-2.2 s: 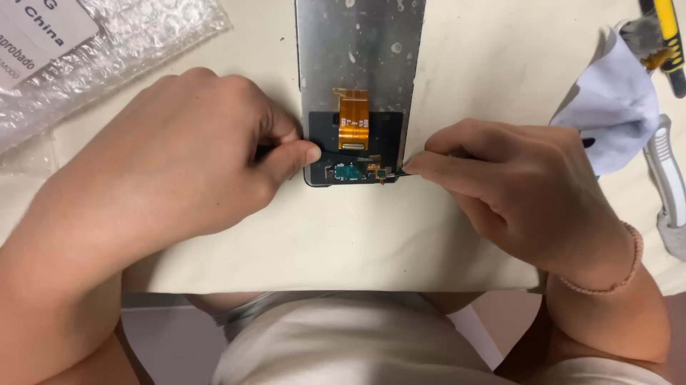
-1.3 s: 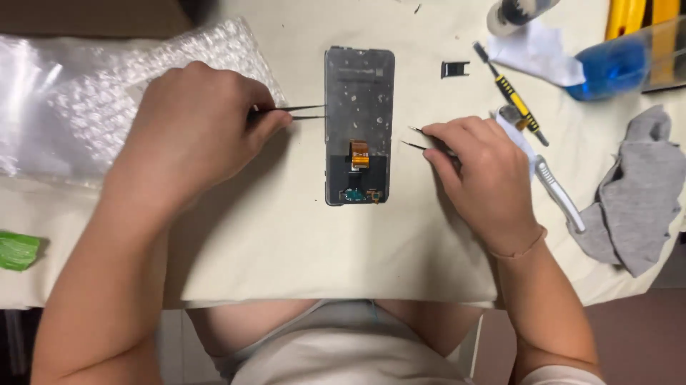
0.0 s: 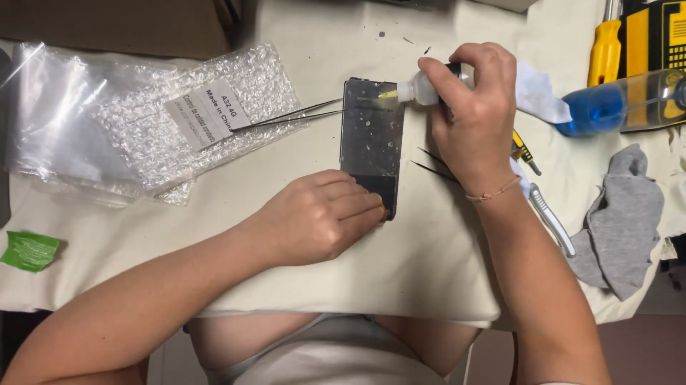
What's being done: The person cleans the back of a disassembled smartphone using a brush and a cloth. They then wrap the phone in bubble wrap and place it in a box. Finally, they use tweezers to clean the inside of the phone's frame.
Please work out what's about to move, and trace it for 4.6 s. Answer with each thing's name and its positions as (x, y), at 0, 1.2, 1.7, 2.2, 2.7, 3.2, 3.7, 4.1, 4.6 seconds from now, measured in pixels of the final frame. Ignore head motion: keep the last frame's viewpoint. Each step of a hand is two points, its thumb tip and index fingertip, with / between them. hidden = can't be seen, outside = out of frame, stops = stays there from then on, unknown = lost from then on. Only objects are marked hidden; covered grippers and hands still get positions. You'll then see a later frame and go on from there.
small needle-tip squeeze bottle: (434, 87) (459, 162) (552, 58) (517, 56) stops
blue double-ended brush: hidden hidden (516, 232) (516, 232) (516, 232) (516, 232) (622, 242) (440, 104) (433, 105)
white and gray toothbrush: (541, 206) (541, 206) (541, 206) (541, 206) (530, 180) (548, 181) stops
yellow and black pry tool: (519, 145) (519, 145) (519, 145) (519, 145) (506, 125) (518, 116) stops
left hand: (380, 217)/(378, 213) (388, 222)/(358, 211) (386, 233)/(368, 198) (385, 232)/(362, 200) (384, 230)/(363, 200) (387, 230)/(369, 197) (380, 233)/(361, 196) (384, 236)/(347, 191) (386, 232)/(346, 190)
right hand: (448, 76)/(426, 60) (465, 152)/(449, 141) (518, 61)/(564, 40) (475, 128)/(540, 75) (513, 161)/(521, 144) (537, 195)/(558, 191) (593, 266)/(596, 267) (410, 122)/(390, 122) (404, 122)/(386, 126)

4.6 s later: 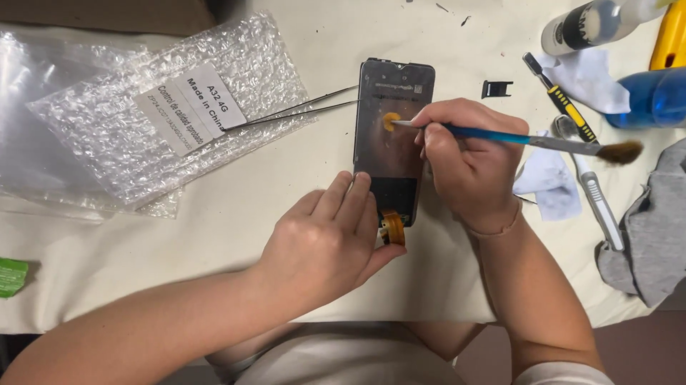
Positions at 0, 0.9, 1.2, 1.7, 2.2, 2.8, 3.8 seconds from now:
blue double-ended brush: (512, 139) (518, 137) (515, 144) (480, 161) (490, 161) (547, 173) (555, 187)
left hand: (408, 248)/(364, 199) (407, 244)/(366, 200) (399, 254)/(364, 199) (399, 256)/(364, 199) stops
right hand: (439, 123)/(416, 126) (451, 131)/(425, 133) (437, 136)/(413, 141) (418, 151)/(394, 156) (427, 162)/(404, 172) (463, 161)/(438, 166) (462, 187)/(447, 202)

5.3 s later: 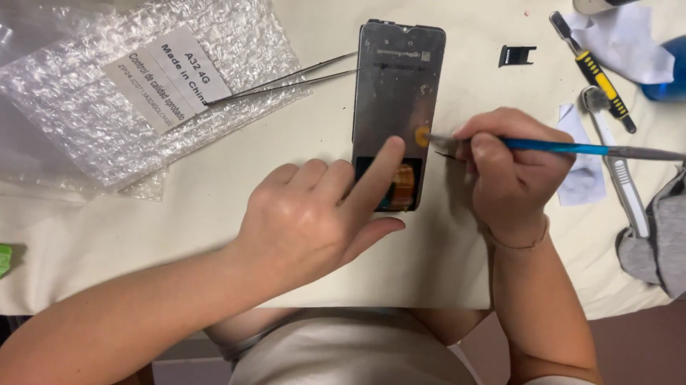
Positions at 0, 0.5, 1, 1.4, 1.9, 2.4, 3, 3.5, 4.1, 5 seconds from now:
blue double-ended brush: (563, 148) (565, 147) (564, 127) (565, 106) (573, 30) (538, 52) (533, 41) (501, 51) (491, 90) (553, 95)
left hand: (405, 217)/(394, 146) (397, 229)/(387, 179) (389, 231)/(383, 179) (384, 234)/(383, 181) (385, 235)/(382, 181) (384, 234)/(382, 179) (385, 232)/(385, 180) stops
right hand: (486, 134)/(459, 135) (480, 125)/(451, 131) (479, 104)/(449, 108) (491, 74)/(461, 76) (487, 55)/(456, 72) (452, 49)/(425, 63) (450, 36)/(422, 54) (421, 40)/(393, 52) (410, 87)/(384, 104) (532, 122)/(533, 164)

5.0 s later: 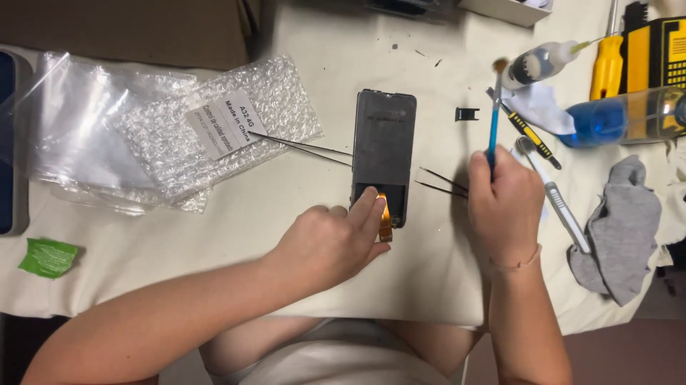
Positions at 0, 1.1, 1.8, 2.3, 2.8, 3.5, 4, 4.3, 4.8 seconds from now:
small needle-tip squeeze bottle: (536, 64) (456, 102) (518, 69) (498, 33) stops
blue double-ended brush: (493, 139) (491, 170) stops
smudged white cloth: (519, 187) (519, 187) (519, 187) (519, 187) (521, 131) (369, 158) (384, 168) (399, 107) (377, 105)
white cloth: (539, 109) (539, 109) (539, 109) (530, 95) (541, 107) stops
left hand: (382, 241)/(377, 200) (384, 246)/(376, 199) (382, 246)/(378, 205) (386, 248)/(378, 201) (383, 243)/(378, 203) (372, 261)/(376, 201) stops
right hand: (482, 157)/(487, 188) (476, 84)/(452, 69) (476, 77)/(528, 32) (524, 100)/(555, 64) (502, 148)/(510, 133) (382, 213)/(362, 157) (395, 222)/(377, 165) (398, 157)/(391, 94) (375, 159)/(369, 94)

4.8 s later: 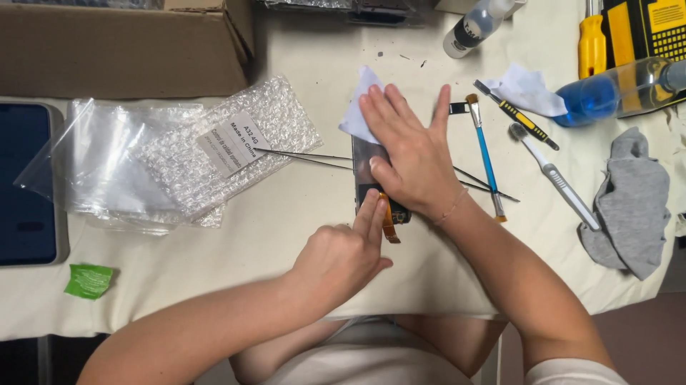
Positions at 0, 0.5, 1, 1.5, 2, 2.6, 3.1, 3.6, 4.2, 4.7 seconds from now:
phone screen assembly: (373, 156) (380, 156) (385, 159) (387, 165) (386, 157) (393, 114) (405, 91) (427, 76) (425, 114) (395, 145)
smudged white cloth: (364, 107) (385, 107) (423, 172) (485, 177) stops
left hand: (384, 259)/(379, 200) (386, 256)/(380, 200) (390, 226)/(385, 192) (396, 164)/(396, 128) (383, 134)/(387, 73) (363, 97)/(391, 56) (370, 96)/(398, 52) (390, 88)/(424, 45) (402, 140)/(409, 134) (381, 154)/(362, 121)
right hand: (372, 158)/(359, 99) (399, 148)/(384, 94) (423, 190)/(417, 165) (402, 225)/(402, 197) (404, 227)/(393, 221) (443, 138)/(424, 125) (466, 88)/(457, 82) (445, 75)/(446, 64) (455, 93)/(451, 78) (409, 117)/(428, 137)

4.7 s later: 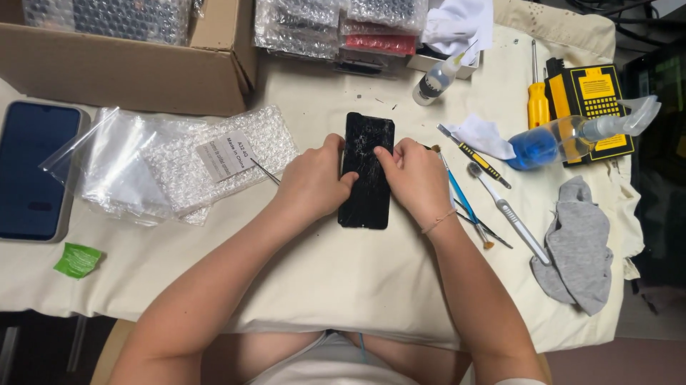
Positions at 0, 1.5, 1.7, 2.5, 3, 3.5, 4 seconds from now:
white cloth: (482, 137) (482, 137) (482, 137) (476, 134) (369, 160) (378, 170) (363, 167)
spray bottle with blue liquid: (565, 139) (423, 234) (447, 223) (575, 149) stops
left hand: (352, 176)/(339, 148) (345, 234)/(343, 133) (348, 235)/(345, 131) (352, 234)/(348, 135) (349, 234)/(343, 134) (345, 236)/(343, 132) (336, 241)/(344, 133)
right hand: (380, 149)/(395, 167) (387, 209)/(389, 197) (430, 201)/(422, 169) (477, 157)/(480, 134) (378, 179)/(368, 170) (366, 199)/(379, 168) (363, 203)/(356, 173)

